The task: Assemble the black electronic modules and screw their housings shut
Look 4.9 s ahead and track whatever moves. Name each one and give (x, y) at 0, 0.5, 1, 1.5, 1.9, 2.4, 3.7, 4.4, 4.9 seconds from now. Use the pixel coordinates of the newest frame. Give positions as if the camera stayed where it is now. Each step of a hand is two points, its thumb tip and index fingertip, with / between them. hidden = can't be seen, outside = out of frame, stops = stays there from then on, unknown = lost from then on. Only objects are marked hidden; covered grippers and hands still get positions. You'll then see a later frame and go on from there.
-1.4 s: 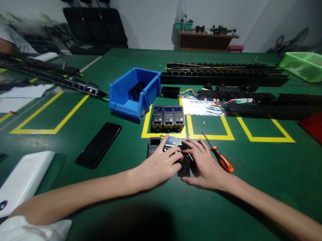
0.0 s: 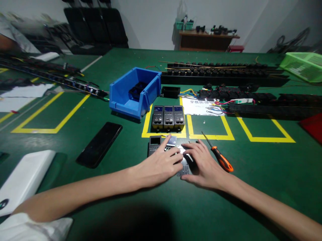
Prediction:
black module housing: (154, 146) (154, 146) (157, 159) (167, 157) (166, 153) (167, 152) (167, 149) (169, 149) (166, 150)
green circuit board assembly with display: (170, 146) (170, 146) (170, 146) (179, 154) (179, 154) (178, 153) (184, 150) (181, 156) (177, 154)
flat black cover plate: (185, 163) (185, 161) (186, 156) (190, 155) (190, 155) (189, 154) hidden hidden hidden
left hand: (179, 168)/(177, 167) (181, 171)/(183, 163) (158, 175)/(175, 134) (172, 174)/(182, 134) (164, 174)/(168, 128) (165, 172)/(167, 134) (164, 170)/(162, 128) (175, 162)/(171, 135) (172, 164)/(172, 137)
right hand: (183, 179)/(184, 157) (184, 174)/(183, 151) (186, 171)/(184, 147) (185, 171)/(187, 141) (185, 170)/(187, 140) (185, 169)/(187, 139) (185, 166)/(191, 133) (177, 173)/(180, 139) (178, 173)/(182, 138)

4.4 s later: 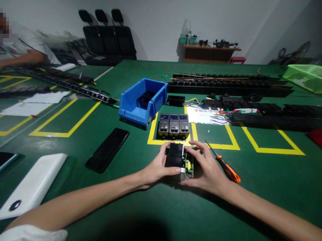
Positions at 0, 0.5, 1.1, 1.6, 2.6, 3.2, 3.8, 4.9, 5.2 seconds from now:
black module housing: (175, 157) (171, 157) (172, 158) (173, 159) (168, 161) (172, 159) (170, 163) (174, 168) (174, 169)
left hand: (182, 170)/(176, 143) (178, 172)/(178, 145) (179, 170)/(177, 145) (179, 171)/(177, 145) (165, 148)/(176, 149) (167, 148)/(178, 150) (170, 151)/(178, 147) (176, 158)/(183, 151) (177, 159)/(183, 150)
right hand: (183, 183)/(185, 148) (184, 182)/(188, 147) (185, 180)/(188, 149) (185, 181)/(190, 149) (192, 185)/(197, 149) (191, 180)/(197, 148) (189, 179)/(195, 148) (186, 182)/(188, 150) (186, 183)/(190, 151)

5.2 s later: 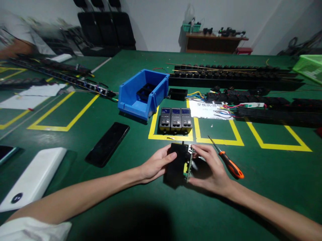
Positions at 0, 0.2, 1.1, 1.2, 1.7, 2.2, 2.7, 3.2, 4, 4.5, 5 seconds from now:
black module housing: (176, 165) (177, 166) (178, 159) (178, 160) (177, 166) (176, 167) (177, 168) (176, 166) (184, 156) stops
green circuit board assembly with display: (188, 163) (188, 165) (186, 163) (186, 164) (180, 165) (178, 165) (179, 166) (179, 166) (185, 160) stops
left hand: (179, 154)/(185, 145) (180, 156)/(187, 148) (184, 171)/(188, 151) (185, 174)/(188, 152) (183, 169)/(185, 151) (183, 171)/(185, 152) (181, 161)/(184, 149) (176, 150)/(181, 149) (177, 158)/(179, 144) (180, 160)/(180, 146) (180, 163)/(180, 146)
right hand: (188, 178)/(193, 147) (188, 180)/(192, 148) (186, 182)/(190, 148) (186, 184)/(190, 149) (189, 176)/(186, 153) (185, 185)/(185, 152) (185, 189)/(185, 153) (192, 187)/(187, 154) (198, 158)/(198, 145) (196, 158)/(196, 148) (197, 158)/(197, 148)

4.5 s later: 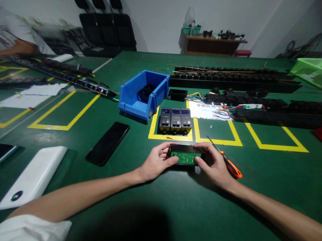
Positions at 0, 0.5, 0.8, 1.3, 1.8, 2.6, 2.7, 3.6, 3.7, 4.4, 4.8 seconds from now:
black module housing: (185, 156) (185, 156) (184, 155) (188, 163) (188, 161) (184, 158) (184, 158) (181, 169) (181, 169) (180, 169) (180, 171)
green circuit board assembly with display: (185, 159) (186, 159) (185, 160) (186, 173) (185, 170) (184, 160) (184, 158) (183, 166) (183, 167) (181, 167) (182, 168)
left hand: (180, 158)/(180, 146) (180, 162)/(180, 146) (179, 162)/(179, 146) (180, 180)/(180, 152) (180, 174)/(180, 151) (180, 170)/(178, 144) (179, 165)/(177, 144) (180, 163)/(183, 147) (182, 170)/(183, 147) stops
right hand: (196, 157)/(195, 147) (197, 157)/(196, 147) (195, 158)/(193, 145) (198, 175)/(195, 155) (197, 170)/(193, 154) (196, 162)/(191, 151) (195, 168)/(190, 150) (187, 192)/(185, 154) (186, 192)/(185, 155) (184, 190)/(183, 158) (184, 193)/(183, 160)

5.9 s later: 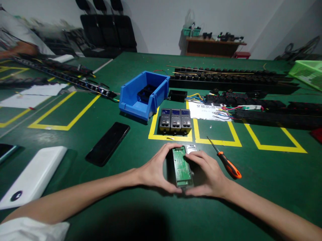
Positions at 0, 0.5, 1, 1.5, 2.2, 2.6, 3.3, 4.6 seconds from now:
black module housing: (180, 169) (178, 163) (179, 163) (180, 165) (180, 165) (175, 167) stops
green circuit board assembly with display: (182, 166) (179, 161) (181, 162) (181, 163) (181, 163) (175, 157) hidden hidden
flat black cover plate: (192, 151) (193, 159) (196, 157) (199, 172) (186, 177) (184, 165) (182, 163) (181, 163)
left hand: (179, 194)/(182, 146) (178, 186)/(181, 144) (178, 186)/(180, 141) (180, 195)/(182, 148) (182, 203)/(181, 151) (181, 187)/(176, 145) stops
right hand: (187, 195)/(186, 156) (199, 180)/(190, 143) (199, 173)/(195, 138) (200, 202)/(192, 157) (191, 203)/(189, 162) (188, 187)/(185, 153) (187, 183)/(181, 151) (187, 183)/(180, 153)

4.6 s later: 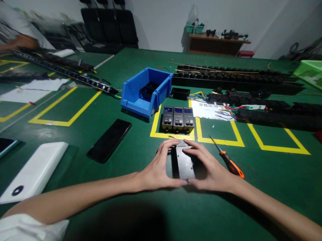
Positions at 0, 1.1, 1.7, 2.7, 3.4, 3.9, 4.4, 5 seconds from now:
black module housing: (176, 165) (176, 165) (181, 161) (177, 165) (179, 168) stops
flat black cover plate: (185, 162) (185, 162) (184, 155) (188, 163) (188, 167) (187, 168) stops
left hand: (185, 185)/(181, 143) (186, 186)/(182, 145) (178, 163)/(180, 138) (180, 155)/(185, 149) (183, 161)/(184, 149) (182, 161)/(185, 149) (183, 162)/(186, 149) (185, 171)/(186, 151)
right hand: (190, 182)/(183, 151) (191, 183)/(186, 154) (193, 170)/(189, 154) (195, 193)/(192, 147) (192, 192)/(190, 151) (191, 194)/(189, 153) (192, 198)/(187, 155) (187, 198)/(185, 156)

